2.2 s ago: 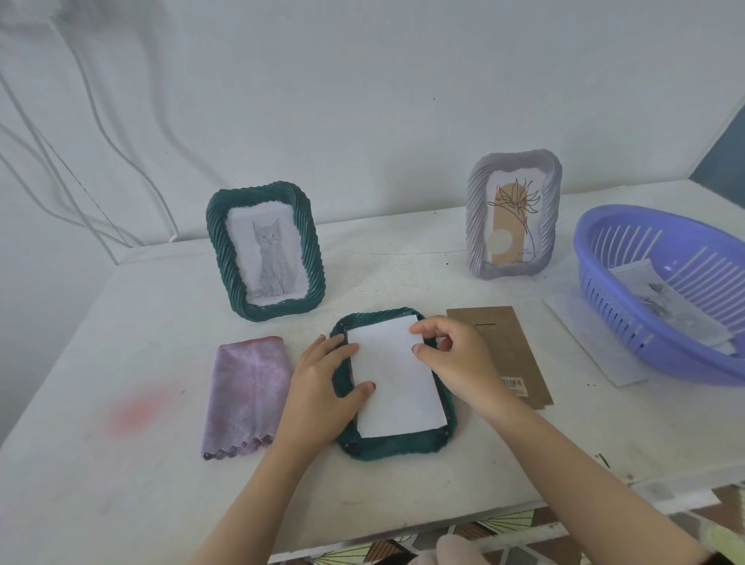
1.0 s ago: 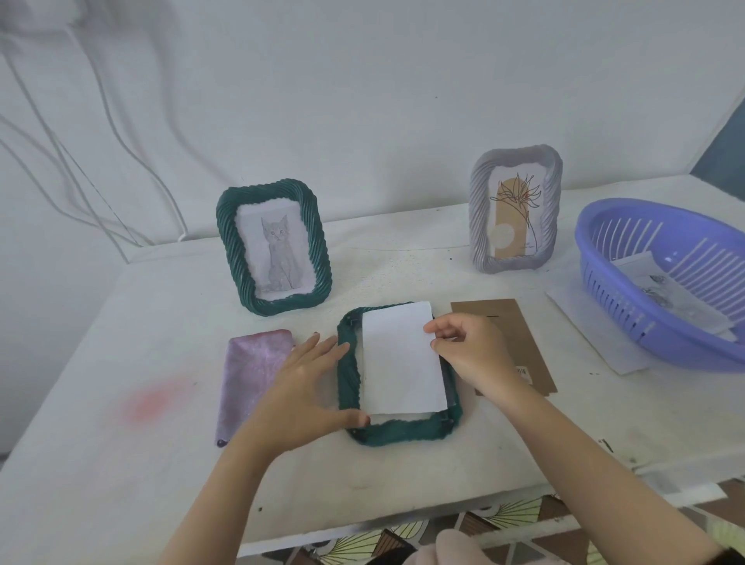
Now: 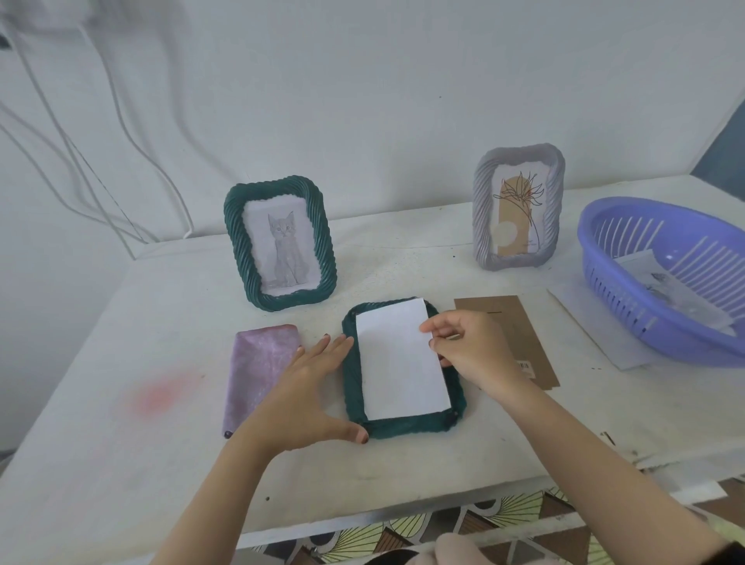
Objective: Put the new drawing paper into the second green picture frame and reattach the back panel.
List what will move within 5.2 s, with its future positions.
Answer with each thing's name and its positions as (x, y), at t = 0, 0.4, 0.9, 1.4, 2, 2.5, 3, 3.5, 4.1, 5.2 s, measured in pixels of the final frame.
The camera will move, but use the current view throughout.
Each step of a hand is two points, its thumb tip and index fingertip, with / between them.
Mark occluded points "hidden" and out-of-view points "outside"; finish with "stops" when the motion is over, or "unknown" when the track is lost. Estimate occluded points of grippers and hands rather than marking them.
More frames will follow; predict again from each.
brown cardboard back panel: (508, 341) (508, 341) (508, 341) (508, 341) (494, 348) (472, 303) (409, 356) (403, 363) stops
left hand: (375, 437)/(355, 330) (375, 438)/(356, 329) (380, 430)/(360, 332) (383, 430)/(367, 339) (384, 430)/(365, 337) (386, 430)/(362, 338) (385, 430)/(363, 339) (387, 417)/(362, 338) (373, 399)/(361, 340) (365, 349)/(349, 303)
right hand: (437, 339)/(420, 326) (435, 339)/(424, 327) (441, 328)/(431, 314) (469, 346)/(499, 314) (500, 335)/(502, 311) (508, 292)/(504, 268) (439, 338)/(428, 320) (434, 337)/(418, 330) (433, 361)/(420, 331) (422, 332)/(420, 332)

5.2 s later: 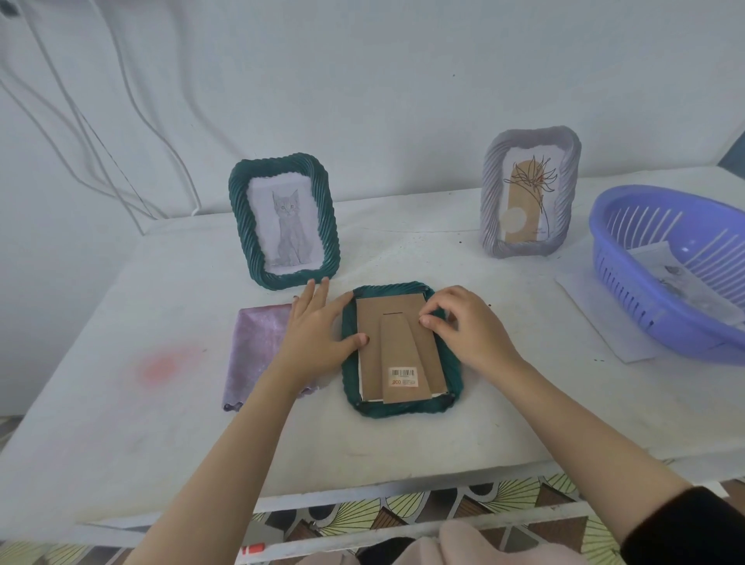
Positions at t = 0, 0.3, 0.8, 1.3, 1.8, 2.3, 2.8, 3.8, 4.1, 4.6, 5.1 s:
green picture frame: (402, 348) (402, 348) (402, 348) (402, 348) (402, 348) (402, 348) (402, 348) (402, 348) (402, 348) (396, 344) (376, 322)
left hand: (365, 331)/(351, 284) (367, 332)/(355, 280) (367, 332)/(362, 284) (367, 330)/(369, 292) (375, 351)/(383, 319) (377, 410)/(383, 351) (377, 403)/(371, 373) (352, 378)/(368, 381) (376, 385)/(371, 361) (392, 350)/(391, 328) (364, 298)/(363, 294)
right hand: (423, 317)/(420, 316) (419, 314)/(416, 278) (419, 315)/(412, 285) (419, 314)/(413, 286) (428, 365)/(416, 329) (433, 400)/(423, 347) (435, 394)/(430, 357) (436, 386)/(426, 349) (431, 382)/(424, 338) (494, 303)/(458, 294) (432, 312)/(419, 286)

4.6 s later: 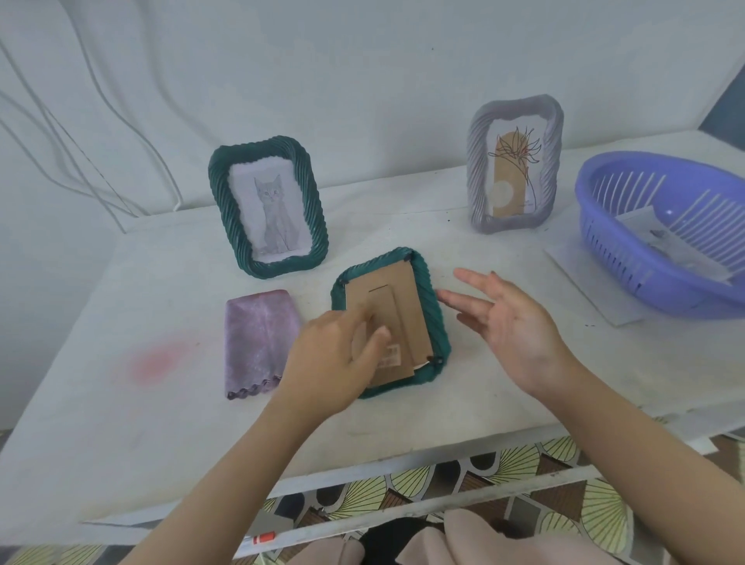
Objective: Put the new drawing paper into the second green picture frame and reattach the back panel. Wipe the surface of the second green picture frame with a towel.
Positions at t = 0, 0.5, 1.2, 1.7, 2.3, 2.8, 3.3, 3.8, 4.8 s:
green picture frame: (390, 322) (368, 301) (394, 341) stops
cat drawing paper: hidden (374, 299) (394, 337) stops
purple towel: (261, 343) (261, 343) (242, 336) (280, 351) (353, 315) (387, 332) (371, 337) (382, 298) (393, 370)
left hand: (386, 326)/(383, 306) (355, 277)/(353, 274) (302, 316)/(305, 306) (257, 329)/(276, 309) (324, 288)/(330, 263) (374, 397)/(346, 314) stops
right hand: (485, 275)/(449, 269) (424, 287)/(409, 263) (436, 329)/(427, 298) (435, 327)/(429, 293) (366, 305)/(380, 252) (374, 368)/(374, 306) (371, 357)/(352, 325) (385, 309)/(375, 285) (396, 385)/(373, 358)

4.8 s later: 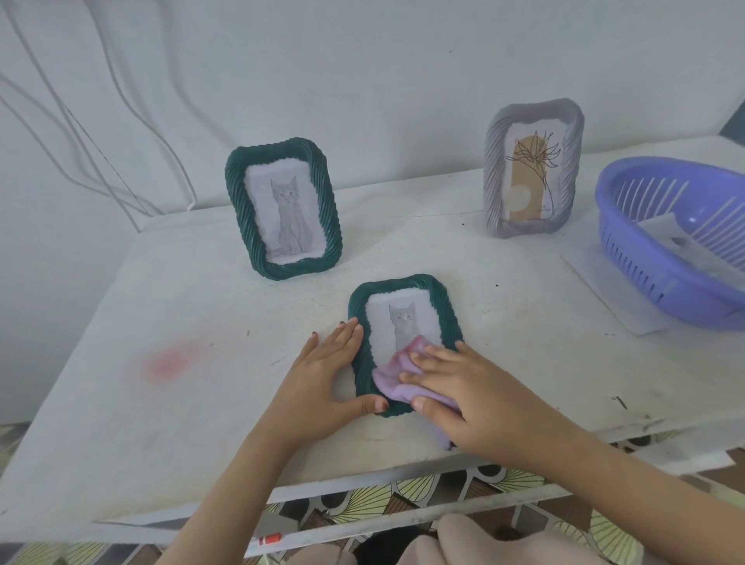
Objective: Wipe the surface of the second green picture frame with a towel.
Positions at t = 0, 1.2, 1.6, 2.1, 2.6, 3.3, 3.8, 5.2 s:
green picture frame: (409, 344) (409, 344) (409, 344) (416, 352) (423, 338) (443, 255) (435, 193) (409, 189)
cat drawing paper: (405, 334) (405, 334) (405, 334) (415, 348) (421, 334) (445, 252) (438, 191) (410, 189)
purple towel: (410, 376) (379, 355) (273, 367) (250, 367) stops
left hand: (391, 402)/(363, 317) (364, 327)/(360, 304) (250, 339)/(261, 314) (325, 343)/(342, 312) (371, 335)/(378, 303) (395, 258)/(390, 207) (390, 194)/(384, 134) (388, 186)/(404, 125)
right hand: (413, 392)/(389, 363) (362, 356)/(353, 310) (440, 333)/(459, 287) (444, 335)/(453, 274) (459, 323)/(485, 258) (497, 209)/(504, 165) (481, 131)/(467, 103) (489, 146)/(489, 101)

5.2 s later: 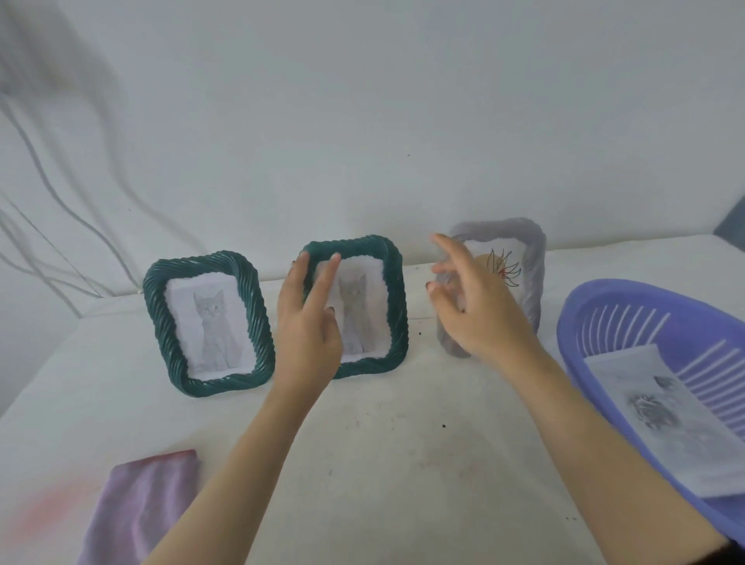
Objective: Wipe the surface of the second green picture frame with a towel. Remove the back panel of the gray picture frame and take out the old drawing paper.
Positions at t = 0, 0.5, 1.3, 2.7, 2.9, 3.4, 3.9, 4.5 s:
gray picture frame: (494, 285) (491, 288) (423, 382) (364, 495) (351, 512) stops
brown cardboard back panel: hidden hidden hidden (362, 492) (351, 508) stops
flower drawing paper: (496, 276) (489, 290) (422, 375) hidden hidden hidden hidden hidden
left hand: (319, 311)/(333, 252) (435, 293)/(463, 238) (361, 345)/(374, 298) (282, 516)/(297, 497) (277, 523)/(286, 501) (316, 541)/(291, 427) outside/(307, 431) (327, 559)/(311, 410)
right hand: (429, 279)/(430, 230) (536, 249)/(536, 206) (490, 350)/(495, 280) (435, 465)/(428, 413) (424, 468)/(417, 420) (349, 512)/(388, 409) (350, 540)/(381, 418) (353, 535)/(377, 409)

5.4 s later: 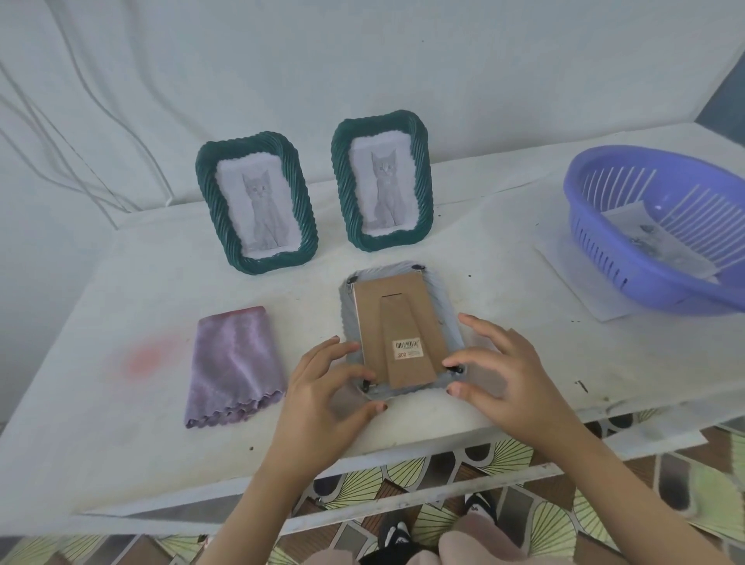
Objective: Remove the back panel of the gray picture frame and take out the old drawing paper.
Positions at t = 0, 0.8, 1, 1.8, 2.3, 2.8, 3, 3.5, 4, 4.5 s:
brown cardboard back panel: (399, 328) (399, 328) (399, 328) (401, 319) (445, 291) (487, 299) (484, 306) (491, 300) stops
flower drawing paper: hidden hidden hidden hidden (398, 325) (398, 325) (398, 325) (398, 325) (397, 322) (409, 309)
left hand: (385, 400)/(376, 376) (381, 395)/(382, 398) (380, 378)/(383, 364) (401, 377)/(368, 299) (397, 365)/(363, 297) (385, 358)/(365, 302) stops
right hand: (449, 387)/(440, 365) (444, 387)/(441, 373) (446, 375)/(437, 364) (433, 312)/(426, 300) (477, 294)/(464, 276) (523, 300)/(504, 291) (524, 308)/(499, 289) (414, 326)/(417, 297) (430, 316)/(424, 302) (451, 307)/(435, 294)

